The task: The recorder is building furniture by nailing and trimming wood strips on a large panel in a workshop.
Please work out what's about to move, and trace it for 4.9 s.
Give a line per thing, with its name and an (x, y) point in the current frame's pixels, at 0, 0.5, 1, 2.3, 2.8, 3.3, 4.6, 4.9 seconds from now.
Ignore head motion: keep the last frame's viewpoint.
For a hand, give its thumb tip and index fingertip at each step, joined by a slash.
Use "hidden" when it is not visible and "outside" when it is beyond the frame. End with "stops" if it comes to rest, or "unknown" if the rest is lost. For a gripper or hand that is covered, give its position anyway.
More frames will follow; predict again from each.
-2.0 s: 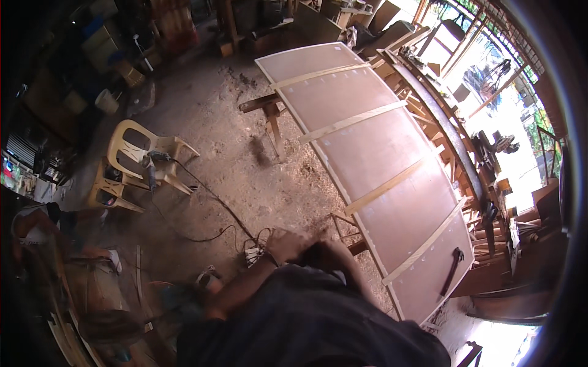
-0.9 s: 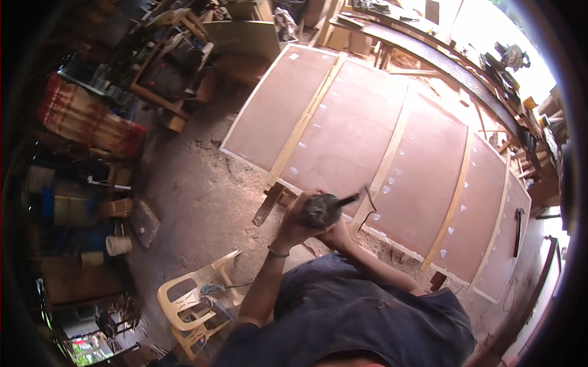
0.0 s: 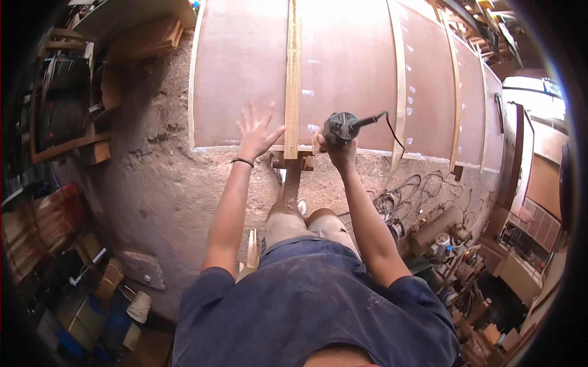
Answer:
teal corded trim router: (340, 130) (325, 124) (330, 115) (339, 132) (338, 111) (337, 82) (331, 39) (334, 23)
left hand: (289, 135)/(273, 106) (270, 148)/(265, 110) (272, 141)/(265, 103) (278, 142)/(269, 103) (277, 140)/(273, 105) (274, 149)/(271, 111) (295, 74)/(294, 57) unknown
right hand: (315, 135)/(326, 126) (302, 132)/(313, 121) (304, 128)/(315, 116) (312, 133)/(326, 124) (315, 114)/(331, 107) (313, 86)/(329, 81) (309, 45)/(322, 41) (310, 28)/(325, 25)

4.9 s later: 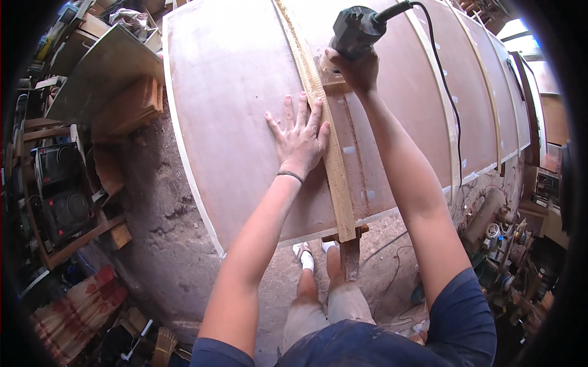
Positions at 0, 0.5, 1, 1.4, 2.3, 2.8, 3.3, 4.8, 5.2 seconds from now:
teal corded trim router: (354, 37) (335, 2) outside outside outside outside outside (365, 117) (444, 166)
right hand: (326, 52)/(341, 42) (312, 13)/(326, 8) outside outside outside outside outside (336, 120)/(350, 102) unknown

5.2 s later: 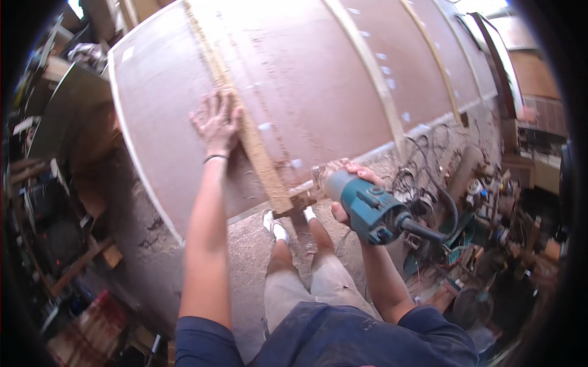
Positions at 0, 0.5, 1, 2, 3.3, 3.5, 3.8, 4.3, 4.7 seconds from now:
teal corded trim router: (374, 122) (452, 159) (421, 117) (415, 133) (407, 77) (403, 66) (397, 49) (384, 25) (380, 21)
left hand: (238, 109)/(227, 91) (353, 133)/(335, 115) (351, 132)/(333, 113) (354, 123)/(334, 104) (353, 127)/(336, 108) unknown

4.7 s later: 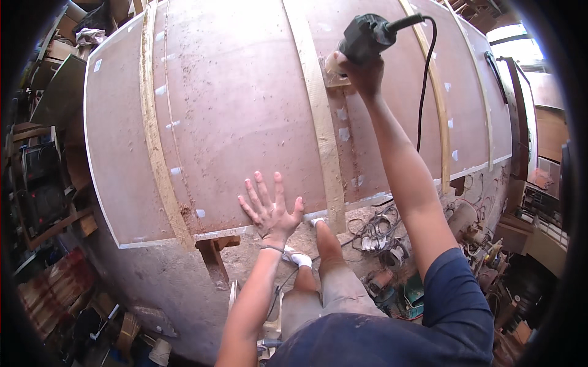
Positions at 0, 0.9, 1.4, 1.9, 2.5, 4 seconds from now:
teal corded trim router: (361, 43) (370, 75) (359, 44) (368, 67) (362, 46) (434, 211)
left hand: (296, 199)/(277, 173) (317, 92)/(309, 71) unknown
right hand: (334, 54)/(348, 48) (339, 82)/(351, 75) (332, 54)/(345, 48) (340, 74)/(354, 65) (334, 54)/(349, 47) (396, 226)/(418, 201)

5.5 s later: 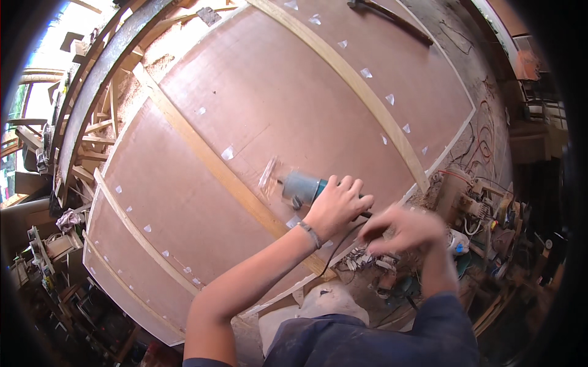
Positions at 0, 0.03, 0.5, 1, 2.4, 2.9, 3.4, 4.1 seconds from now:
teal corded trim router: (308, 190) (306, 184) (318, 186) (320, 185) (311, 197) stops
red-handled claw hammer: (392, 17) (392, 17) (392, 17) (391, 16) (184, 280) (190, 279) (216, 282) (263, 262)
left hand: (354, 209)/(362, 202) (350, 206)/(358, 200) (352, 218)/(356, 211) (355, 215)/(359, 207) (183, 249)/(171, 240) stops
right hand: (374, 243)/(367, 232) (387, 224)/(379, 214) (410, 39)/(413, 18) (409, 36)/(412, 26) (202, 265)/(221, 267) (214, 273)/(230, 278) (234, 285)/(243, 287) (271, 259)/(283, 260)

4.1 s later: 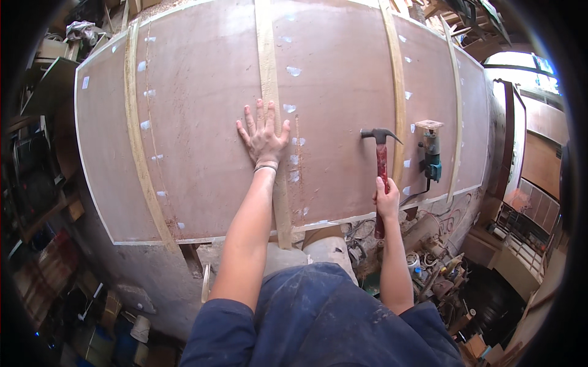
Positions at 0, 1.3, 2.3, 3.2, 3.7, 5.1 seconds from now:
teal corded trim router: (431, 152) (425, 147) (350, 259) (320, 123) (314, 125) (311, 88)
right hand: (377, 177)/(376, 184) (431, 143)/(410, 140) (340, 235)/(335, 210) (294, 127)/(305, 112) (287, 130)/(296, 115) (285, 97)/(299, 86)

